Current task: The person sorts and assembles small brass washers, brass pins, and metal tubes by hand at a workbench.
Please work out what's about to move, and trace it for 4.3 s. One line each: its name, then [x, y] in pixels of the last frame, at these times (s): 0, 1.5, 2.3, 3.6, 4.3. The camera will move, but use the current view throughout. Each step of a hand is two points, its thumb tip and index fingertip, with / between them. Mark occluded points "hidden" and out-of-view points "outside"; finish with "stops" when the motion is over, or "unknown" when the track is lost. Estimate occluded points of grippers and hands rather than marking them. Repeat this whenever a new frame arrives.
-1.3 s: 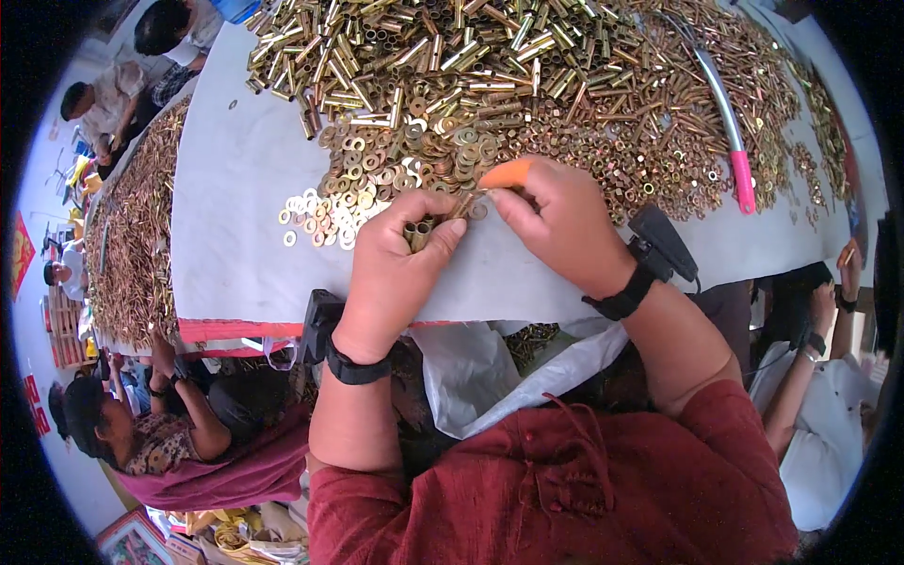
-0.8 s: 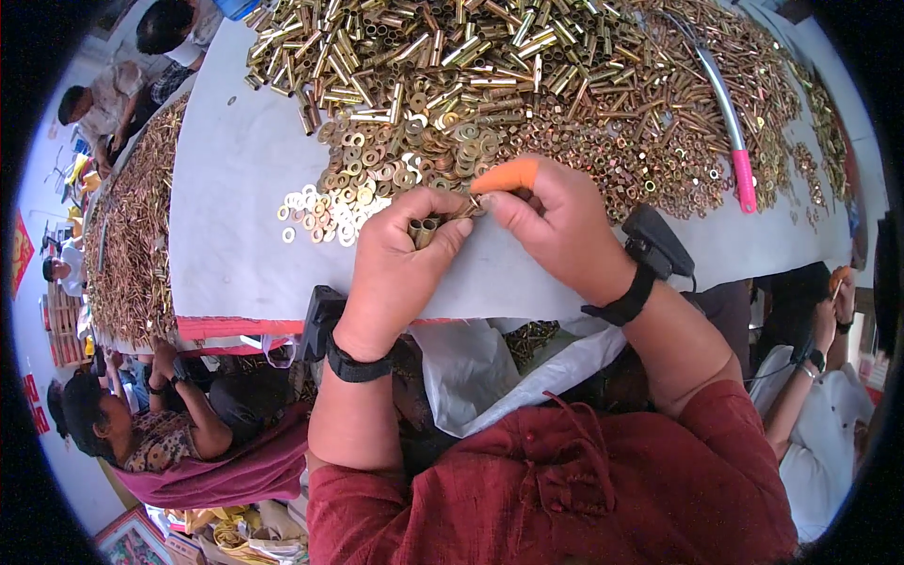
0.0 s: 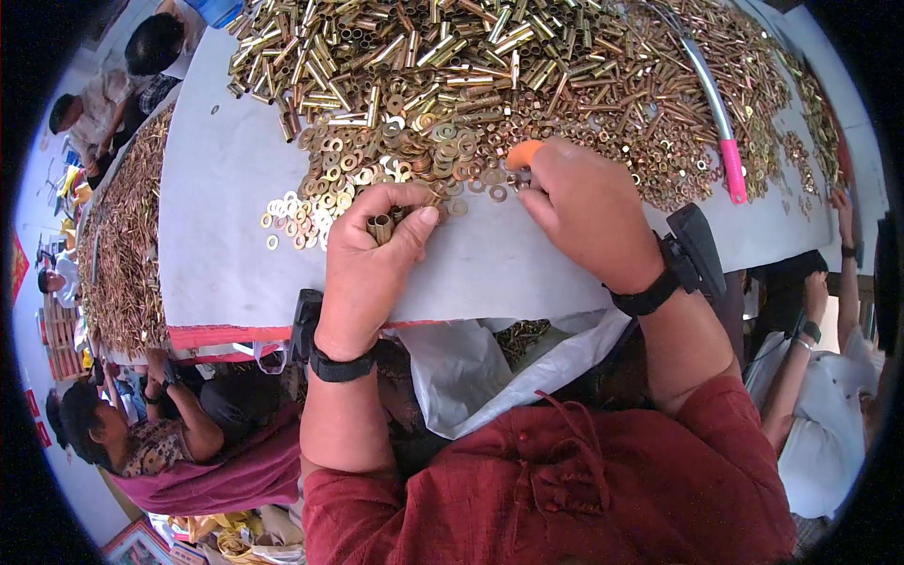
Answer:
bunch of brass tubes: [386, 223] [416, 235] [408, 226] [390, 205] [389, 202]
threaded brass pin: [431, 205] [453, 217] [450, 201] [420, 283] [461, 247]
left hand: [435, 213]/[430, 204] [450, 230]/[447, 219] [441, 217]/[439, 208] [426, 205]/[420, 157] [426, 201]/[421, 183]
right hand: [530, 192]/[527, 168] [473, 212]/[482, 198] [485, 196]/[477, 196] [432, 280]/[412, 273] [486, 244]/[487, 229]

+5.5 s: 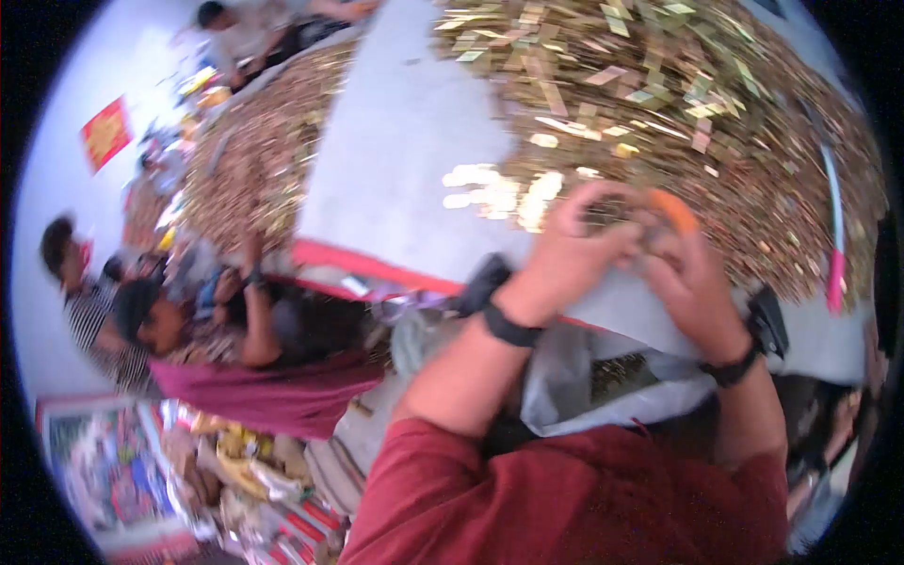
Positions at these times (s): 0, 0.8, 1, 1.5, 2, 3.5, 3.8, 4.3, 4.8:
bunch of brass tubes: [605, 212] [621, 212] [595, 217] [581, 225] [593, 233] [592, 231] [584, 241] [591, 244] [593, 246]
threaded brass pin: hidden hidden hidden [611, 221] [621, 232] [626, 233] [619, 242] stops
left hand: [633, 231]/[635, 203] [634, 226]/[631, 209] [624, 231]/[617, 213] [614, 238]/[608, 227] [615, 247]/[610, 234] [619, 248]/[614, 236] [609, 259]/[605, 242] stops
right hand: [645, 260]/[651, 208] [662, 243]/[664, 217] [648, 244]/[653, 217] [684, 222]/[685, 207] [652, 224]/[652, 213] [647, 232]/[639, 218] [640, 245]/[639, 225] [632, 251]/[642, 236] [639, 245]/[641, 236]

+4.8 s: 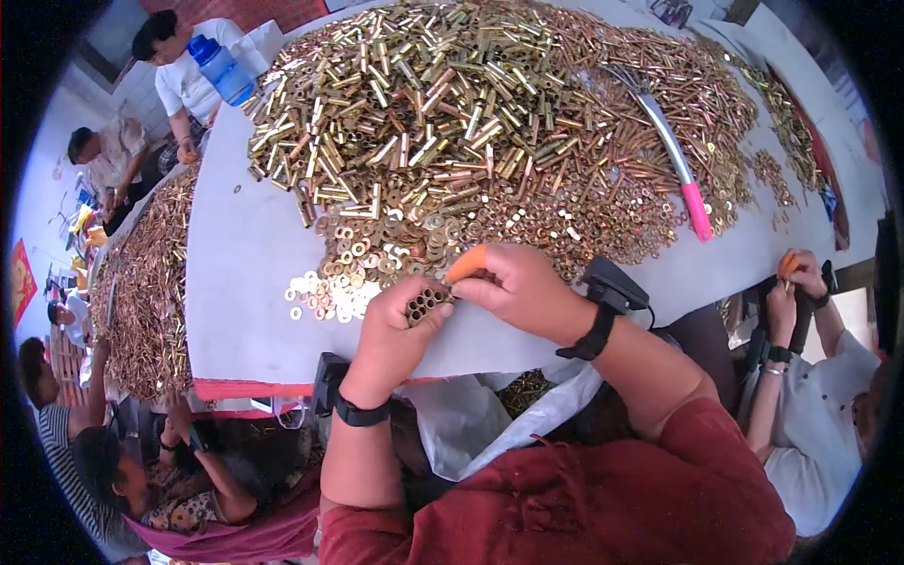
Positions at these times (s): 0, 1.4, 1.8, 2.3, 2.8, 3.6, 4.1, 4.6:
right hand: [458, 289]/[460, 279] [461, 304]/[472, 284] [463, 282]/[457, 273] [472, 291]/[459, 273] [470, 297]/[463, 278] [463, 301]/[472, 280] [454, 286]/[476, 277] [456, 264]/[456, 271]

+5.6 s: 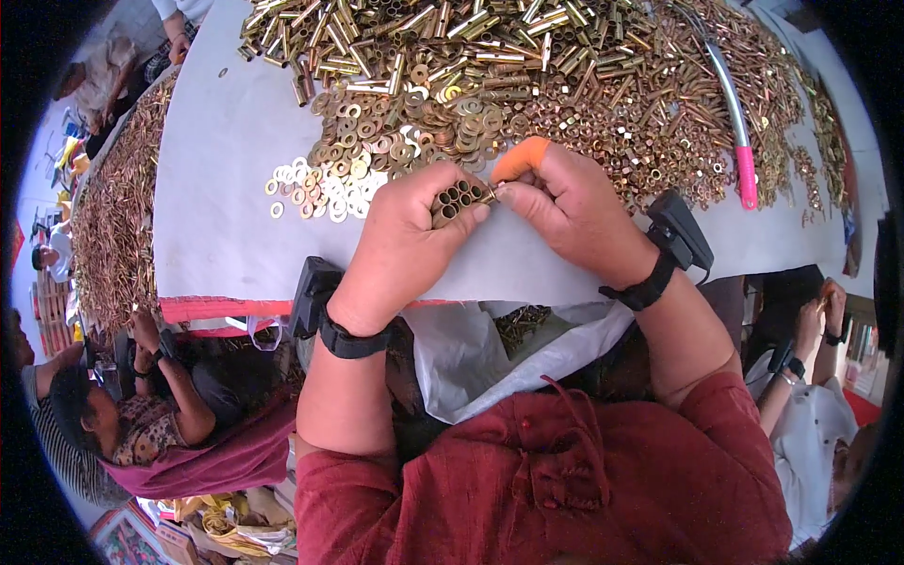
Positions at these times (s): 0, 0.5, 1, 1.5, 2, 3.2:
bunch of brass tubes: [455, 199] [454, 198] [454, 198] [453, 194] [446, 196] [417, 192]
threaded brass pin: [489, 196] [491, 193] [492, 194] [489, 192] [486, 191] [459, 185]
small brass nut: [500, 188] [502, 184] [502, 186] [500, 185] [497, 184] [469, 184]
left hand: [481, 214]/[470, 191] [480, 212]/[468, 190] [476, 215]/[471, 195] [480, 212]/[470, 191] [477, 209]/[469, 188] [451, 201]/[451, 193]
right hand: [505, 193]/[503, 176] [512, 196]/[502, 175] [500, 178]/[500, 163] [501, 189]/[500, 179] [512, 162]/[505, 171] [485, 175]/[473, 168]

